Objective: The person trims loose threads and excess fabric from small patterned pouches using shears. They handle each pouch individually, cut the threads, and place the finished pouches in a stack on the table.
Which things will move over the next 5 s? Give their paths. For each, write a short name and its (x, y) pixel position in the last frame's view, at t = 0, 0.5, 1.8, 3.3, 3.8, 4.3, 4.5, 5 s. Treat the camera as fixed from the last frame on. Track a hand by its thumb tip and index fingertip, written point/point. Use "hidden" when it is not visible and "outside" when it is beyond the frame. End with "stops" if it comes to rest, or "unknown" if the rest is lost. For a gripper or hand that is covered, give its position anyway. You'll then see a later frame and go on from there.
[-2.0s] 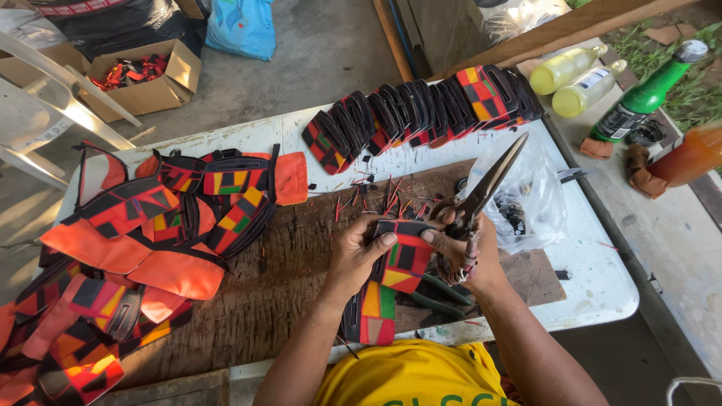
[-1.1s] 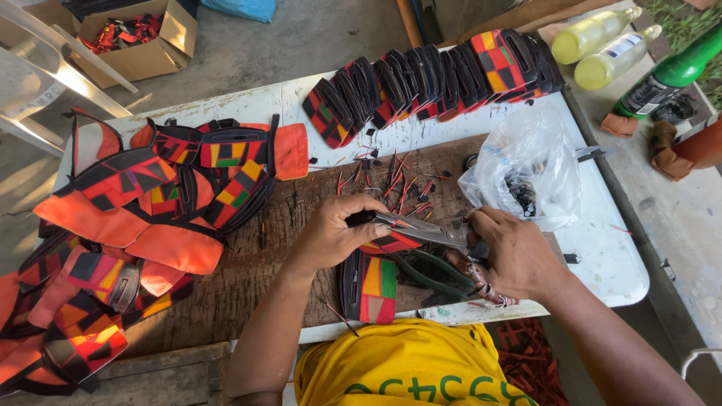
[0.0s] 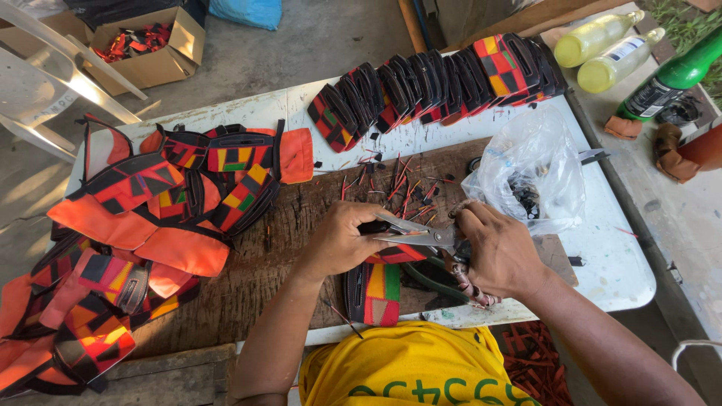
large metal shears with wrapped handles: (442, 237) (457, 230) (476, 190) (484, 184) (436, 242) (415, 240) stops
red and black patchwork pouch: (391, 245) (399, 240) (371, 179) (404, 221) (375, 203) (356, 196) stops
left hand: (400, 240)/(404, 226) (401, 237)/(396, 223) (372, 200)/(316, 164) (406, 238)/(403, 217) (375, 205)/(371, 175) (359, 194)/(355, 165) stops
right hand: (446, 253)/(466, 228) (470, 235)/(475, 221) (426, 221)/(444, 208) (436, 200)/(453, 197) (424, 254)/(422, 247) (403, 255)/(406, 257) (399, 248)/(405, 256) (394, 245)/(393, 247)

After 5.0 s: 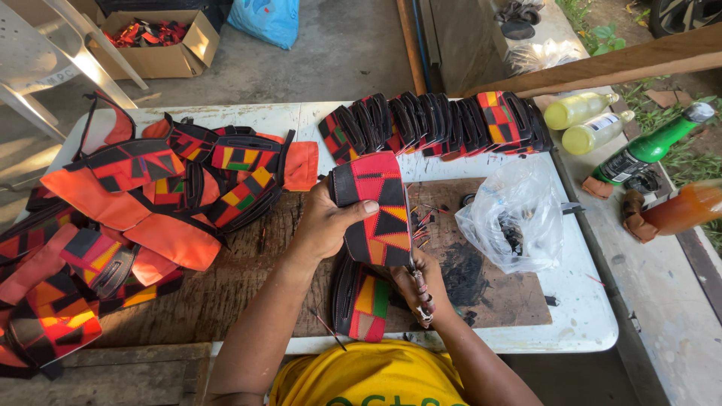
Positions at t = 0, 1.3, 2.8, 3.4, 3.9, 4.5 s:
large metal shears with wrapped handles: (413, 262) (418, 255) (439, 239) (432, 250) (440, 239) (445, 241)
red and black patchwork pouch: (372, 210) (380, 225) (373, 240) (377, 240) (354, 212) (307, 194)
left hand: (374, 209)/(374, 181) (384, 221)/(387, 197) (377, 237)/(376, 228) (381, 241)/(378, 229) (348, 195)/(349, 186) (304, 173)/(304, 165)
right hand: (392, 262)/(390, 265) (402, 262)/(394, 253) (439, 256)/(459, 235) (442, 265)/(453, 250) (432, 254)/(450, 253) (429, 254)/(436, 264)

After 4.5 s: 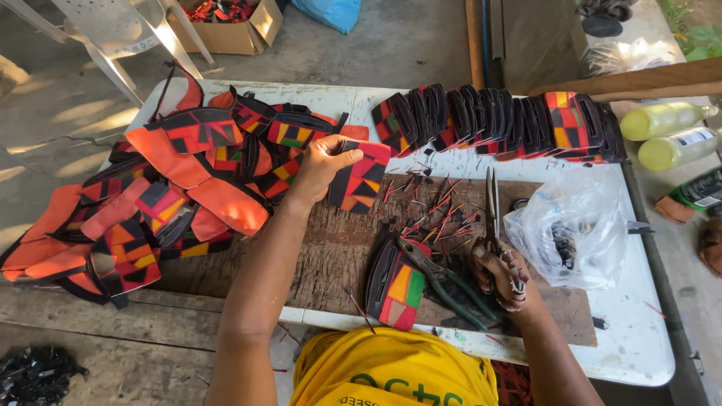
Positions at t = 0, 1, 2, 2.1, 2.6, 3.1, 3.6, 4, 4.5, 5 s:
large metal shears with wrapped handles: (494, 239) (475, 177) (470, 233) (487, 234) (468, 229) (468, 230) (461, 230) (461, 229) (460, 228) (505, 253)
red and black patchwork pouch: (359, 175) (408, 200) (410, 217) (408, 214) (410, 217) (410, 217) (410, 221) (412, 223) (418, 226) (393, 227)
left hand: (359, 154)/(360, 147) (408, 188)/(407, 180) (412, 215)/(407, 200) (410, 210)/(405, 195) (407, 216)/(405, 176) (409, 220)/(405, 179) (413, 227)/(415, 179) (414, 227)/(412, 175) (422, 230)/(420, 172) (366, 241)/(373, 233)
right hand: (476, 251)/(482, 261) (437, 199)/(457, 190) (470, 252)/(491, 235) (474, 252)/(495, 233) (477, 247)/(494, 225) (498, 245)/(498, 226) (478, 240)/(491, 227) (484, 234)/(493, 228) (483, 239)/(489, 226) (508, 272)/(518, 257)

